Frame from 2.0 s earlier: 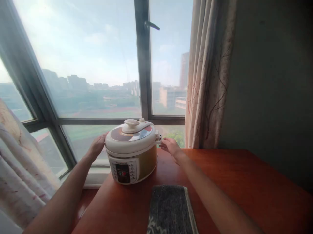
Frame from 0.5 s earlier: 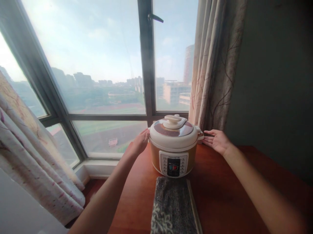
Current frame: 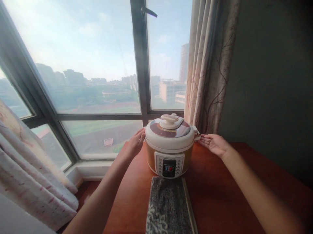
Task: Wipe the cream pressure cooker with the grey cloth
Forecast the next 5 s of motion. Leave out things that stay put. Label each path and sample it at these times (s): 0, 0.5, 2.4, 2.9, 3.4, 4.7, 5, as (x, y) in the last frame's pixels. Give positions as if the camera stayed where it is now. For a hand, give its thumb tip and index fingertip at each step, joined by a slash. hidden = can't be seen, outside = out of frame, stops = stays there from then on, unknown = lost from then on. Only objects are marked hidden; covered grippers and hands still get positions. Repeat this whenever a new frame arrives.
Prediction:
grey cloth: (170, 207) (170, 207) hidden hidden hidden (183, 121) (185, 119)

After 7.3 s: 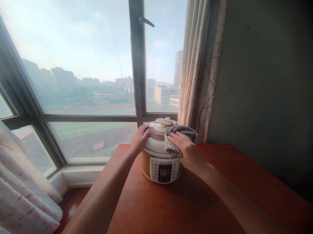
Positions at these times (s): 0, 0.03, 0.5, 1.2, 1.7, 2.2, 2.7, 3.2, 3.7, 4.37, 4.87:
grey cloth: (178, 139) (178, 139) (180, 125) (185, 126) (186, 131) (172, 153) (184, 136) (181, 127) (180, 138) (156, 141) (155, 143)
right hand: (179, 152)/(167, 137) (180, 151)/(167, 136) (180, 128)/(176, 123) (181, 129)/(184, 127) (184, 134)/(183, 129) (163, 174)/(160, 152) (181, 143)/(178, 131) (178, 130)/(177, 126) (176, 147)/(170, 134) (141, 157)/(140, 143) (144, 159)/(141, 144)

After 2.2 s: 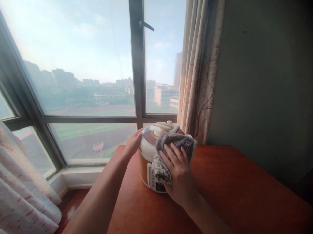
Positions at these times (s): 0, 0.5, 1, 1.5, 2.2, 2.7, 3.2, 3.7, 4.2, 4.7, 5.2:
grey cloth: (171, 154) (182, 137) (180, 128) (178, 139) (154, 142) (154, 144) (184, 134) (178, 129) (173, 124) (168, 120) (159, 120)
right hand: (162, 175)/(159, 153) (179, 143)/(177, 132) (177, 131)/(176, 127) (175, 148)/(169, 135) (140, 158)/(139, 144) (143, 160)/(140, 144) (180, 136)/(178, 128) unknown

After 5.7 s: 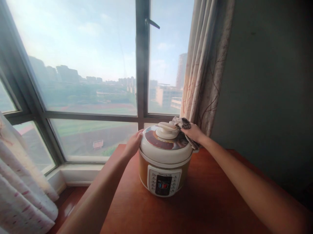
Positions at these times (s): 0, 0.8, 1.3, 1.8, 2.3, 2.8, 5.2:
grey cloth: (185, 128) (160, 119) (173, 121) (159, 120) (171, 120) (185, 124) (171, 157)
right hand: (179, 128)/(177, 123) (162, 121)/(161, 120) (172, 122)/(170, 122) (160, 121)/(158, 122) (169, 122)/(169, 122) (182, 126)/(182, 125) (158, 184)/(156, 159)

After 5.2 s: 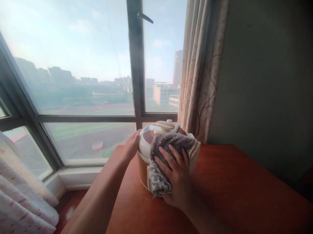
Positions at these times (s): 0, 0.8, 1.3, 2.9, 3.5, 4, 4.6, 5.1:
grey cloth: (170, 157) (186, 128) (179, 122) (186, 137) (187, 136) (180, 147) (151, 146) (126, 155)
right hand: (159, 185)/(155, 160) (182, 130)/(180, 129) (175, 125)/(177, 124) (185, 144)/(181, 132) (185, 141)/(181, 131) (170, 164)/(168, 144) (142, 154)/(134, 145) (140, 176)/(127, 158)

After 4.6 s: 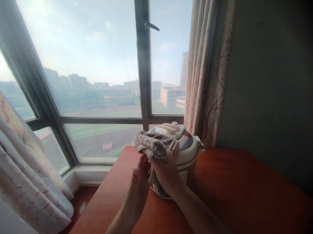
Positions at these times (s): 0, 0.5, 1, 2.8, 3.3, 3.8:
grey cloth: (156, 147) (133, 154) (154, 132) (178, 120) (161, 122) hidden
left hand: (136, 166)/(151, 152) (125, 151)/(127, 145) (155, 142)/(156, 133) (177, 121)/(176, 123) (162, 125)/(163, 123) unknown
right hand: (147, 154)/(140, 145) (145, 174)/(134, 157) (183, 125)/(179, 125) (184, 132)/(179, 135) stops

